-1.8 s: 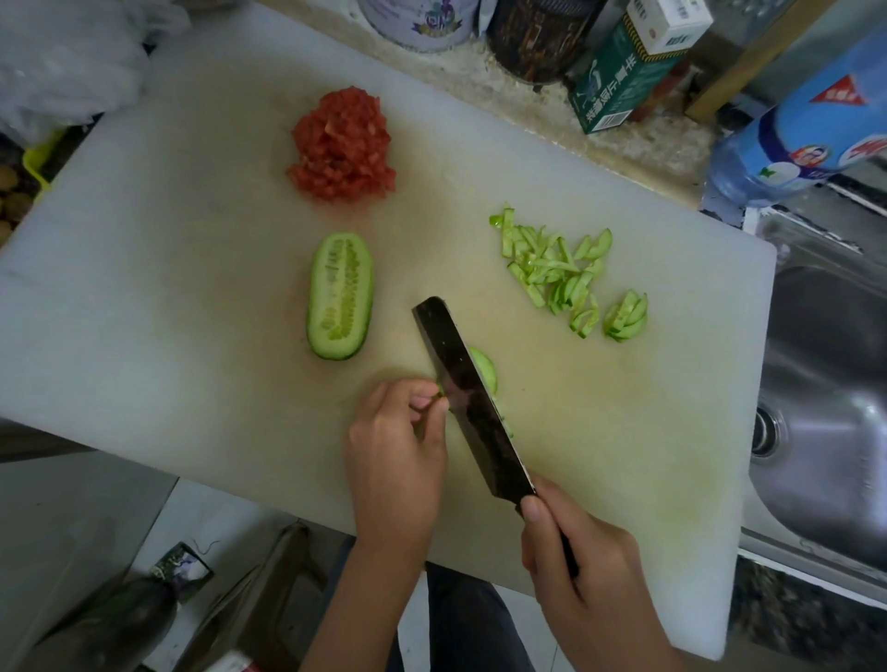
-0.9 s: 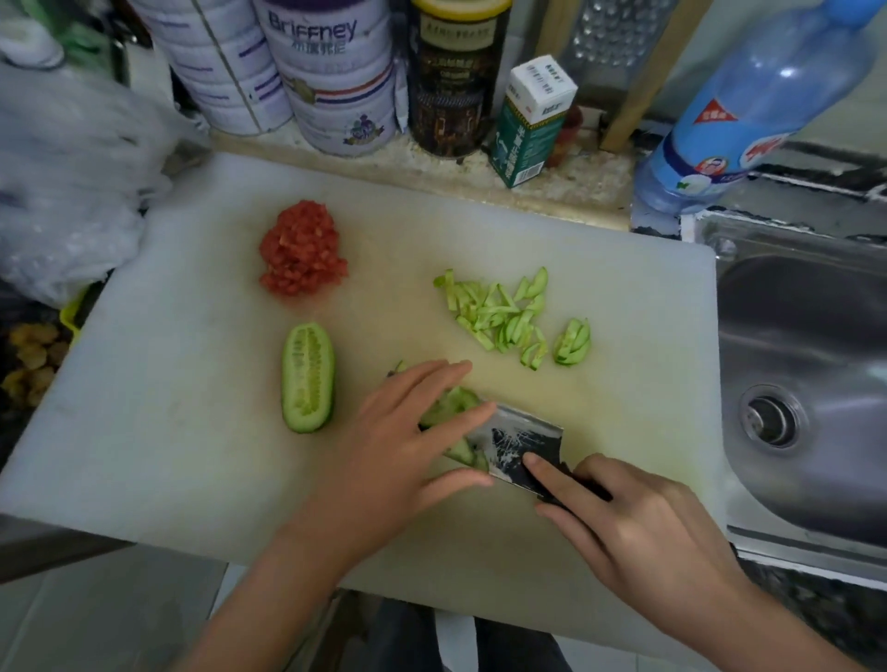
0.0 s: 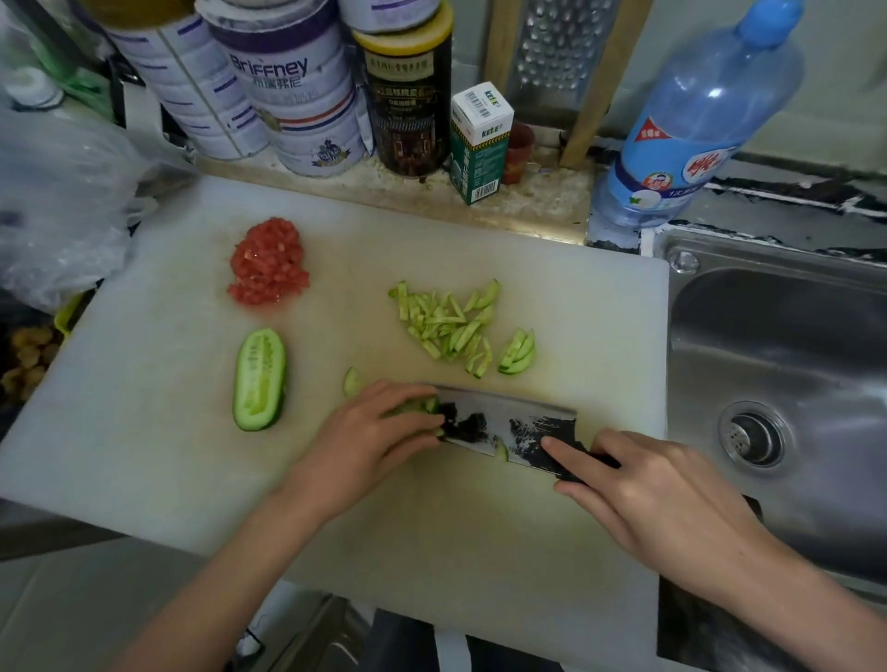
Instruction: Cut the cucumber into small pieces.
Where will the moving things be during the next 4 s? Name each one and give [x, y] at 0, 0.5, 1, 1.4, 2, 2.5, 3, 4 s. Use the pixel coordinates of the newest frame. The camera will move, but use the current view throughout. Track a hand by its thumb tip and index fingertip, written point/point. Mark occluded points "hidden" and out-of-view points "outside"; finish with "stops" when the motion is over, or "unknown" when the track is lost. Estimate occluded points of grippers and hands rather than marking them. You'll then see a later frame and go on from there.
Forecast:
black kitchen knife: [534, 435] [571, 454] [528, 443] [487, 439] [482, 439] [487, 451] [517, 466] [543, 480]
bunch of cucumber slices: [419, 409] [405, 416] [411, 425] [416, 424] [412, 423] [438, 418] [444, 422] [427, 439]
left hand: [435, 435]/[436, 419] [399, 427]/[373, 401] [408, 453]/[384, 428] [416, 450]/[398, 410] [389, 416]/[393, 400] [430, 424]/[437, 402] [438, 435]/[443, 416] [424, 437]/[432, 422]
right hand: [567, 482]/[557, 442] [613, 520]/[591, 479] [566, 507]/[548, 466] [531, 497]/[515, 463] [500, 519]/[513, 459] [494, 544]/[519, 480] [536, 561]/[554, 499] [578, 570]/[557, 521]

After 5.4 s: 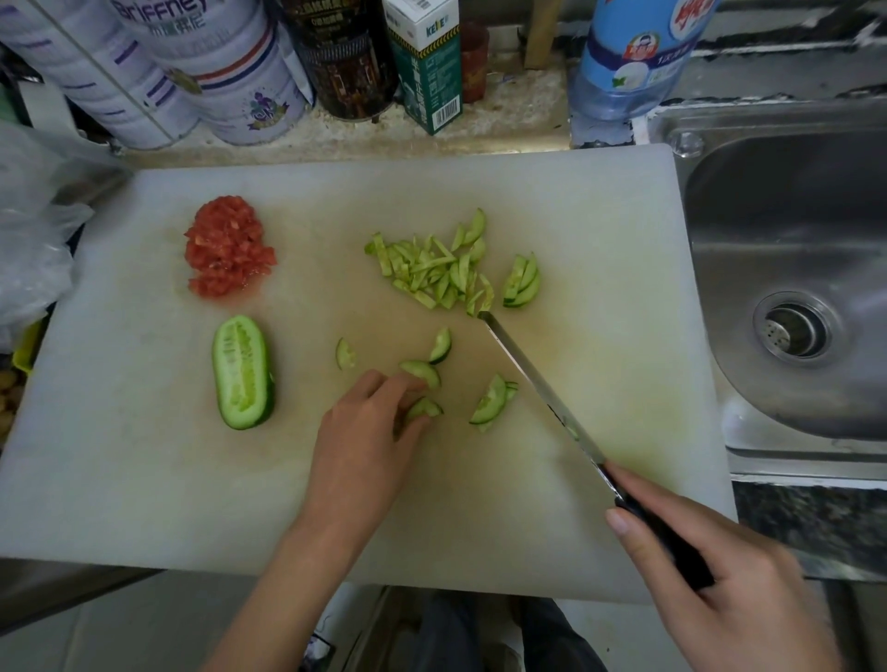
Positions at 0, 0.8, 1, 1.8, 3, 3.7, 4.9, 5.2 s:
black kitchen knife: [568, 423] [596, 429] [579, 437] [560, 429] [513, 437] [529, 407] [531, 428] [536, 415]
bunch of cucumber slices: [492, 402] [493, 398] [493, 400] [508, 406] [507, 408] [505, 408] [505, 398] [510, 406]
left hand: [429, 420]/[428, 393] [506, 408]/[492, 378] [510, 412]/[499, 367] [490, 405]/[492, 379] [498, 414]/[496, 394] [495, 411]/[492, 391] [508, 413]/[498, 394] [498, 410]/[495, 395]
right hand: [638, 507]/[608, 450] [641, 522]/[631, 449] [628, 541]/[599, 476] [615, 515]/[579, 453] [559, 557]/[540, 465] [559, 499]/[540, 467] [545, 500]/[533, 482] [574, 519]/[547, 478]

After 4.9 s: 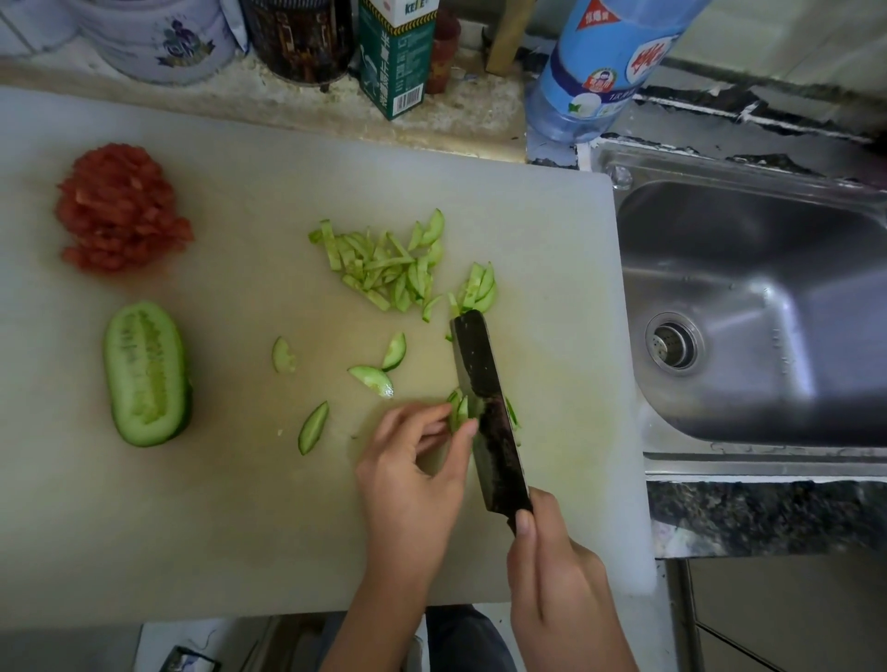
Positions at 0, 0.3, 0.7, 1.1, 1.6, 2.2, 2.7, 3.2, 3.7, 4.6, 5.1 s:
black kitchen knife: [496, 443] [513, 436] [502, 449] [498, 457] [510, 453] [505, 457] [498, 456] [479, 411] [560, 435] [502, 462] [566, 457]
bunch of cucumber slices: [460, 409] [464, 416] [457, 418] [453, 417] [462, 413] [454, 411] [452, 410] [454, 412] [464, 412] [442, 421] [467, 413]
left hand: [465, 424]/[455, 405] [452, 421]/[452, 406] [447, 422]/[451, 411] [441, 423]/[446, 411] [453, 412]/[445, 387] [463, 408]/[446, 384] [458, 407]/[453, 389] [449, 410]/[447, 398] [469, 431]/[455, 401] [444, 419]/[431, 417] [469, 433]/[451, 400]
right hand: [514, 517]/[495, 497] [560, 544]/[518, 496] [552, 554]/[509, 510] [542, 552]/[498, 517] [554, 552]/[515, 506] [549, 552]/[508, 518] [528, 543]/[491, 506] [491, 478]/[484, 467] [598, 519]/[559, 498] [562, 567]/[492, 510] [617, 544]/[572, 514]

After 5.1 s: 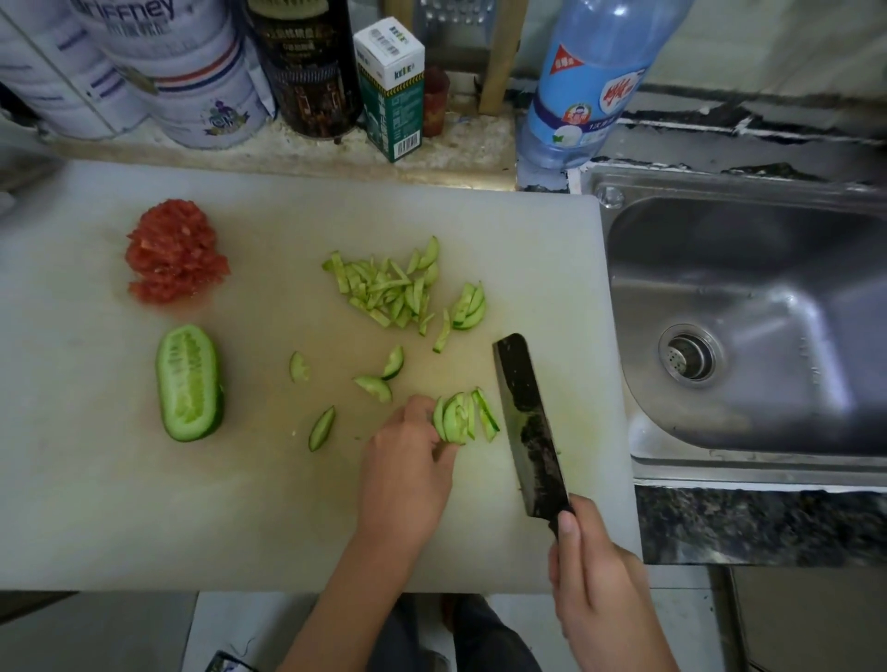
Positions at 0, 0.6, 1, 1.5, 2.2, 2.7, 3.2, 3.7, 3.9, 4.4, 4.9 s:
black kitchen knife: [535, 452] [518, 439] [491, 312] [520, 265] [489, 282] [464, 284] [494, 319] [463, 389] [481, 389] [491, 409] [482, 421]
bunch of cucumber slices: [457, 417] [478, 388] [444, 273] hidden hidden hidden hidden hidden hidden hidden hidden
few cucumber slices: [383, 377] [383, 377] [383, 377] [383, 377] [383, 377] [383, 377] [383, 377] [387, 380] [382, 366] [384, 364] [401, 377]
left hand: [459, 435]/[443, 405] [466, 418]/[478, 388] [454, 289]/[439, 308] [448, 310]/[429, 281] [470, 282]/[470, 277] [411, 246]/[405, 238] [361, 259]/[370, 264] [380, 408]/[376, 386] [372, 384]/[365, 374] [397, 361]/[377, 322] [409, 380]/[401, 373]
right hand: [572, 527]/[545, 506] [541, 484]/[523, 521] [515, 335]/[508, 369] [554, 295]/[546, 320] [519, 331]/[520, 297] [494, 340]/[508, 312] [533, 389]/[524, 376] [506, 448]/[486, 439] [521, 443]/[504, 438] [539, 464]/[514, 449] [525, 477]/[494, 459]

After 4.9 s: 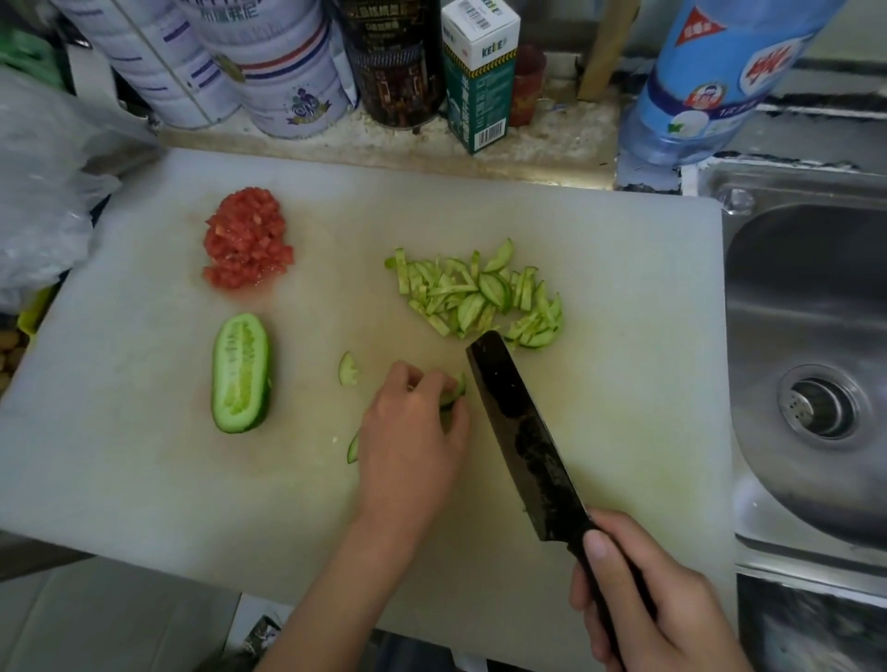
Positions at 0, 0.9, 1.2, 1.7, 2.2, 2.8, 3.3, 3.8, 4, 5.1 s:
black kitchen knife: [542, 468] [519, 457] [503, 457] [497, 456] [471, 422] [472, 440] [440, 387] [407, 426] [408, 433] [394, 456]
few cucumber slices: [453, 394] [455, 414] [453, 414] [455, 414] [456, 421] [456, 432] [447, 420] hidden hidden hidden
dark-skinned cucumber slice: [353, 448] [353, 448] [353, 448] [353, 448] [353, 448] [353, 448] [353, 448] [379, 429] [386, 420] [382, 429]
left hand: [462, 399]/[455, 389] [460, 438]/[457, 424] [456, 437]/[456, 426] [458, 433]/[458, 432] [438, 447]/[441, 425] [435, 445]/[444, 427] [421, 448]/[430, 424] [384, 444]/[379, 431] [390, 429]/[387, 413] [376, 442]/[381, 431]
right hand: [590, 552]/[552, 520] [578, 534]/[543, 506] [557, 518]/[528, 506] [517, 511]/[528, 518] [507, 499]/[503, 497] [517, 518]/[504, 511] [468, 446]/[473, 458] [448, 498]/[438, 525] [443, 507]/[433, 528] [420, 538]/[405, 545]

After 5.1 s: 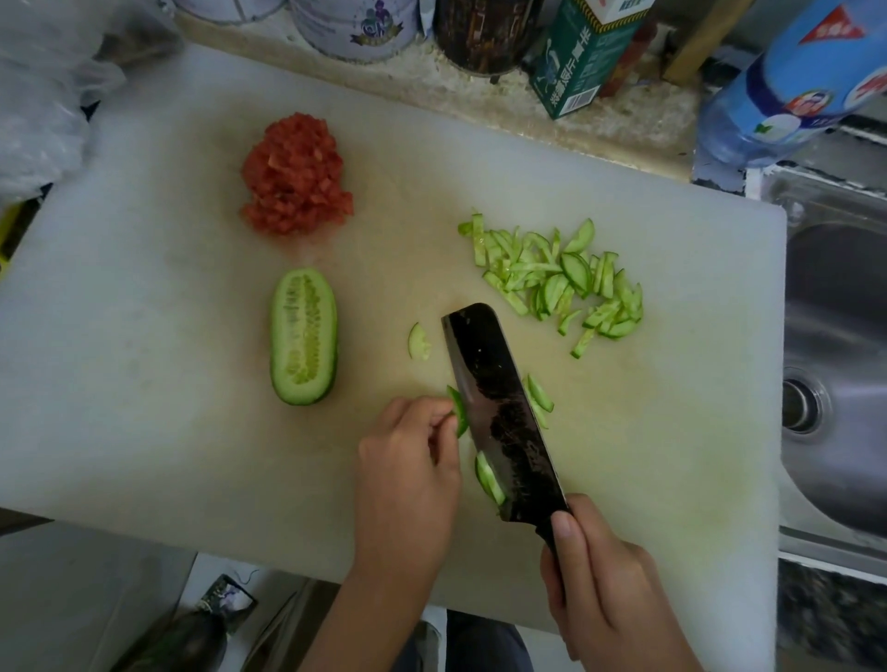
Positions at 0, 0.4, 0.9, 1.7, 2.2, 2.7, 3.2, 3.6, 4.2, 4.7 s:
black kitchen knife: [513, 446] [491, 442] [545, 415] [464, 384] [433, 317] [527, 383] [479, 445] [564, 327] [669, 207] [694, 167]
dark-skinned cucumber slice: [457, 410] [455, 407] [444, 380] hidden hidden hidden hidden hidden hidden hidden
left hand: [448, 423]/[457, 411] [447, 424]/[454, 416] [450, 405]/[455, 404] [401, 356]/[406, 351] [396, 375]/[404, 369] [446, 360]/[436, 340] [360, 368]/[379, 341] [459, 394]/[452, 356] [588, 320]/[457, 224] [626, 290]/[635, 221]
right hand: [560, 535]/[532, 539] [518, 487]/[509, 517] [583, 493]/[561, 503] [495, 470]/[480, 484] [443, 367]/[446, 397] [559, 446]/[556, 487] [530, 511]/[541, 540] [631, 349]/[629, 369] [734, 225]/[743, 267] [747, 202]/[749, 256]

